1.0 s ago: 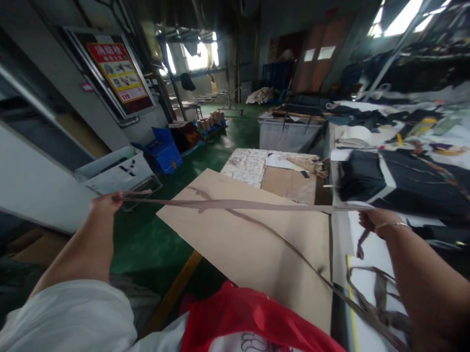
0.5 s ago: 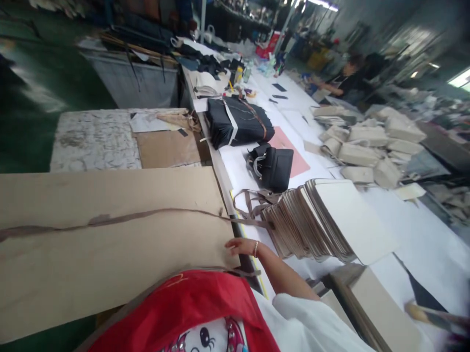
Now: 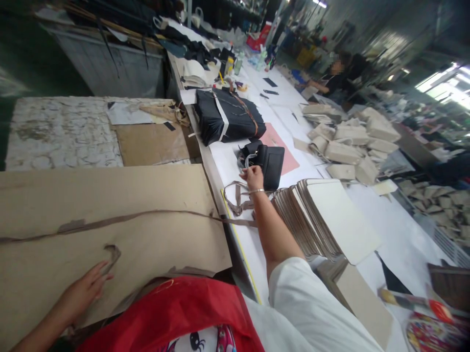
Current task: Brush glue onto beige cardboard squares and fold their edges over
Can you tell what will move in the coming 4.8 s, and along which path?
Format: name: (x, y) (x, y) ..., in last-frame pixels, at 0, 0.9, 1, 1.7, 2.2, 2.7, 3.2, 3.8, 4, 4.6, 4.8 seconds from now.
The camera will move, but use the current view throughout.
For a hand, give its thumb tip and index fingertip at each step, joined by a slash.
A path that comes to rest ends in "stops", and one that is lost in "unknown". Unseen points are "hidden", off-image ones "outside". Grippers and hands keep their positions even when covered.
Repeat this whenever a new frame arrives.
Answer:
long brown fabric strip: (136, 291) (118, 256) (113, 259) (112, 269) stops
tangled, knotted brown fabric strip: (239, 197) (257, 177) (259, 164) (178, 154) (161, 103) (147, 149) (163, 161) (170, 167) (166, 184) (139, 209) (134, 201)
left hand: (110, 274)/(119, 268) (130, 276)/(137, 273) (131, 268)/(137, 264) (151, 77)/(165, 114) outside/(11, 86) outside/(87, 84) (32, 14)/(43, 55) unknown
right hand: (247, 170)/(244, 169) (269, 149)/(265, 150) (299, 94)/(293, 102) unknown

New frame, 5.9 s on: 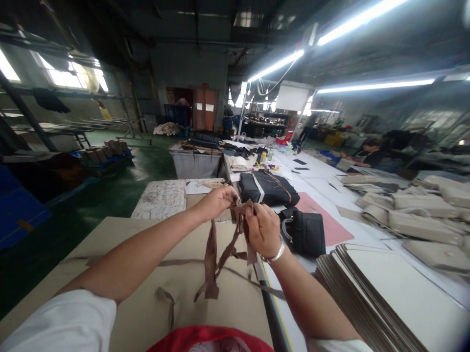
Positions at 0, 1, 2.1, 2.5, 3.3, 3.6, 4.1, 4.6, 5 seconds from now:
tangled, knotted brown fabric strip: (226, 240) (211, 240) (212, 243) (218, 247) (220, 252) (228, 247) (203, 238) (214, 225) (219, 218)
left hand: (240, 205)/(238, 204) (224, 198)/(220, 197) (223, 200)/(219, 206) (228, 203)/(223, 210) (221, 201)/(217, 207) (248, 205)/(243, 212) (204, 167)/(200, 178) (180, 170)/(187, 167) (176, 175)/(178, 171)
right hand: (249, 213)/(248, 223) (228, 226)/(232, 217) (242, 238)/(240, 249) (244, 242)/(253, 228) (256, 277)/(252, 291) (245, 230)/(243, 215) (251, 217)/(249, 215) (234, 210)/(233, 214) (253, 203)/(252, 209)

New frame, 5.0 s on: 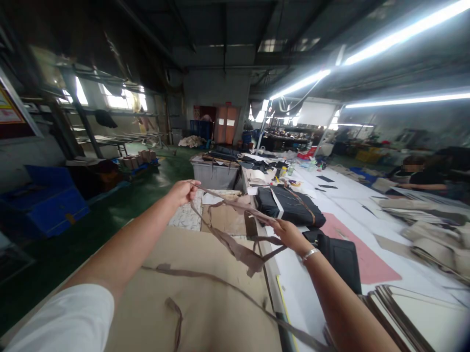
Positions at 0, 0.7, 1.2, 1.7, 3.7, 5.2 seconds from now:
tangled, knotted brown fabric strip: (235, 233) (256, 244) (259, 253) (251, 236) (283, 236) (252, 238)
left hand: (197, 186)/(199, 183) (230, 232)/(234, 212) (237, 209)/(236, 213) (209, 198)/(214, 201) unknown
right hand: (272, 221)/(270, 228) (276, 197)/(274, 205) (301, 201)/(300, 208) (297, 212)/(294, 212) (367, 212)/(371, 214) (364, 116)/(358, 95)

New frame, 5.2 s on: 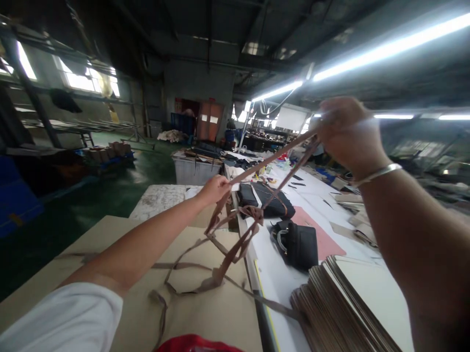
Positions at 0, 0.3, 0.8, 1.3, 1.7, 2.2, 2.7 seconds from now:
tangled, knotted brown fabric strip: (239, 220) (272, 246) (222, 178) (219, 189) (234, 202) (215, 198) (144, 250)
left hand: (233, 184)/(228, 187) (206, 179)/(202, 175) unknown
right hand: (320, 127)/(317, 111) (322, 165)/(322, 165) (312, 149)/(311, 162) (296, 161)/(292, 173) (279, 192)/(282, 195) (259, 216)/(258, 217) (192, 269)/(190, 259)

